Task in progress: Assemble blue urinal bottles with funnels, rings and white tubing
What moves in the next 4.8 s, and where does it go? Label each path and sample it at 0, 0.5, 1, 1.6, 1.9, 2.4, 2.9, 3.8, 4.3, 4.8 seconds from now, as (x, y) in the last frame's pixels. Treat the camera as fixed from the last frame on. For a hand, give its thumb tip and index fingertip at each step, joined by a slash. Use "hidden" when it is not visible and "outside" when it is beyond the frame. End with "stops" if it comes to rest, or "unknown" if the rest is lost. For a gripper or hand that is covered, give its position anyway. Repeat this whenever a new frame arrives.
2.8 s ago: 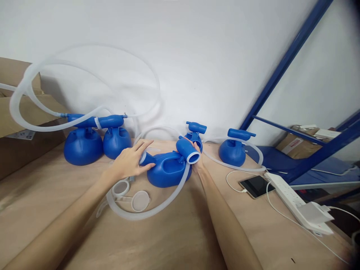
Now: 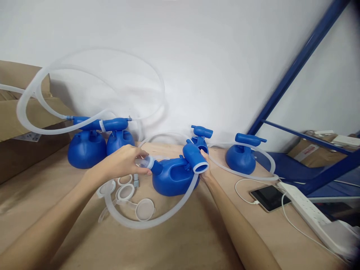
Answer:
blue urinal bottle: (173, 178) (173, 177) (172, 179) (173, 180) (174, 177) (178, 184) stops
white corrugated tube with cap: (177, 208) (175, 208) (175, 216) (177, 217) (177, 206) (208, 178) (238, 175) (279, 116) (322, 153) (299, 122)
left hand: (152, 171)/(149, 159) (155, 169)/(155, 152) (161, 166)/(160, 169) (161, 166)/(156, 170) (154, 167)/(157, 153) (138, 158)/(143, 157) (146, 151)/(147, 147) (140, 146)/(144, 146) (156, 155)/(168, 146) (157, 163)/(143, 151)

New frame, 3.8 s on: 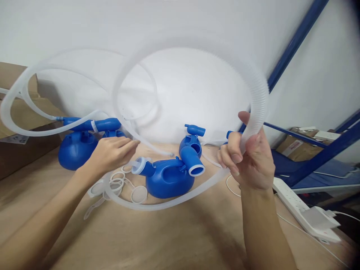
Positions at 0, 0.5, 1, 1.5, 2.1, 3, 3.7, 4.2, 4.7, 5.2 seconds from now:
blue funnel with handle: (191, 160) (191, 160) (191, 160) (191, 161) (189, 156) (220, 156) (204, 161) (200, 160) (195, 161) (192, 169)
white corrugated tube with cap: (256, 113) (287, 144) (272, 118) (200, 204) (180, 211) (173, 213) (175, 211) (174, 209) (170, 214) (173, 223)
left hand: (133, 145)/(137, 145) (149, 154)/(161, 144) (150, 161)/(136, 150) (138, 145)/(129, 145) (156, 166)/(144, 162) (142, 149)/(154, 132) (151, 159)/(158, 150) (150, 166)/(155, 165) (151, 166)/(142, 180) (157, 156)/(132, 182)
right hand: (252, 134)/(241, 114) (295, 150)/(291, 112) (270, 124)/(263, 98) (193, 140)/(197, 132) (184, 166)/(189, 147) (222, 171)/(216, 141) (205, 176)/(198, 148) (207, 165)/(192, 159) (197, 161)/(187, 171) (186, 170)/(181, 181)

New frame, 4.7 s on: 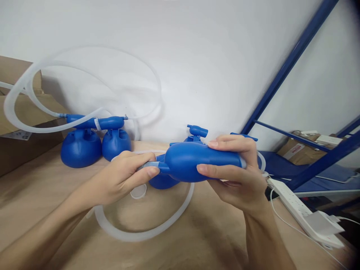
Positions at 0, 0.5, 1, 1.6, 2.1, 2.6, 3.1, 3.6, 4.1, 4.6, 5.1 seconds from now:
blue funnel with handle: (200, 162) (196, 170) (213, 142) (201, 146) (193, 147) (197, 146) (198, 146) (197, 146) (186, 146) (180, 150) (170, 152)
white corrugated tube with cap: (177, 215) (180, 225) (179, 221) (180, 219) (179, 218) (179, 215) (179, 215) (178, 215) (177, 214) (176, 216) (179, 223)
left hand: (158, 166)/(148, 179) (165, 156)/(138, 181) (144, 141)/(152, 150) (155, 145)/(148, 167) (163, 150)/(146, 168) (161, 149)/(148, 167) (163, 151)/(158, 175) (161, 149)/(156, 170) (151, 144)/(146, 138) (146, 145)/(144, 145) (149, 151)/(154, 126)
right hand: (204, 162)/(196, 172) (193, 171)/(189, 182) (218, 147)/(210, 131) (208, 151)/(195, 142) (201, 150)/(189, 153) (204, 149)/(194, 149) (206, 149)/(193, 152) (204, 149)/(193, 151) (192, 155)/(184, 141) (185, 158)/(177, 142) (176, 166)/(198, 153)

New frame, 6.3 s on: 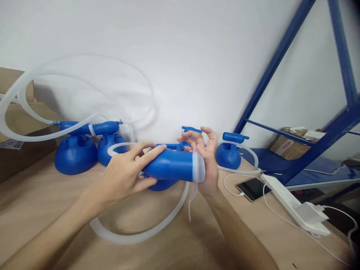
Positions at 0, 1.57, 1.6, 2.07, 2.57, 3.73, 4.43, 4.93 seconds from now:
blue funnel with handle: (172, 165) hidden hidden (167, 178) (136, 150) (154, 152) (156, 154) (162, 162)
white lid with strap: (199, 167) (188, 185) (188, 185) (189, 187) (136, 130) (169, 137) (171, 140) (180, 152)
right hand: (198, 144)/(190, 131) (168, 193)/(152, 172) (169, 188)/(162, 156) (173, 188)/(161, 173) (182, 167)/(183, 137) (185, 161)/(173, 156) (185, 160)/(175, 160) (182, 171)/(182, 169)

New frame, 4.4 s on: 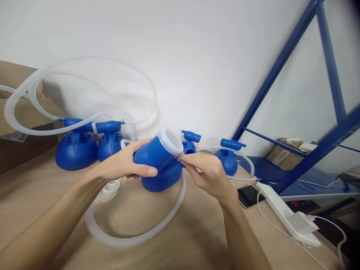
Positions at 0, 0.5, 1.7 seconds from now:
blue funnel with handle: (156, 154) (161, 162) (166, 154)
white lid with strap: (171, 142) (178, 154) (177, 159)
left hand: (157, 173)/(163, 152) (162, 185)/(168, 156) (162, 164)/(170, 146)
right hand: (183, 161)/(174, 161) (179, 171)/(179, 169) (177, 169)/(175, 150)

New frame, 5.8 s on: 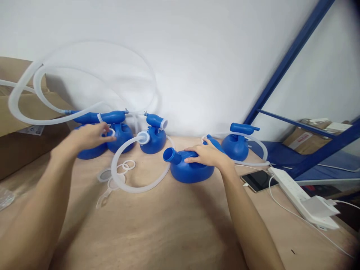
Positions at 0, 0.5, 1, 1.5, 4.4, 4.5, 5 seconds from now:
blue funnel with handle: (215, 143) (218, 157) (220, 158) (218, 156) (195, 141) (195, 140) (192, 139)
white plastic ring: (111, 133) (169, 152) (171, 156) (171, 160) (169, 157) stops
white plastic ring: (129, 165) (129, 165) (129, 165) (129, 165) (138, 164) (142, 162) (170, 138)
left hand: (118, 137)/(111, 132) (176, 156)/(173, 147) (174, 160)/(176, 155) (179, 164)/(184, 155) (138, 169)/(141, 166) (141, 164)/(144, 163) (174, 149)/(171, 132)
right hand: (184, 159)/(183, 152) (205, 150)/(202, 144) (216, 141)/(203, 144) (211, 138)/(203, 147) (193, 149)/(195, 130) (193, 148)/(195, 128) (187, 146)/(191, 128)

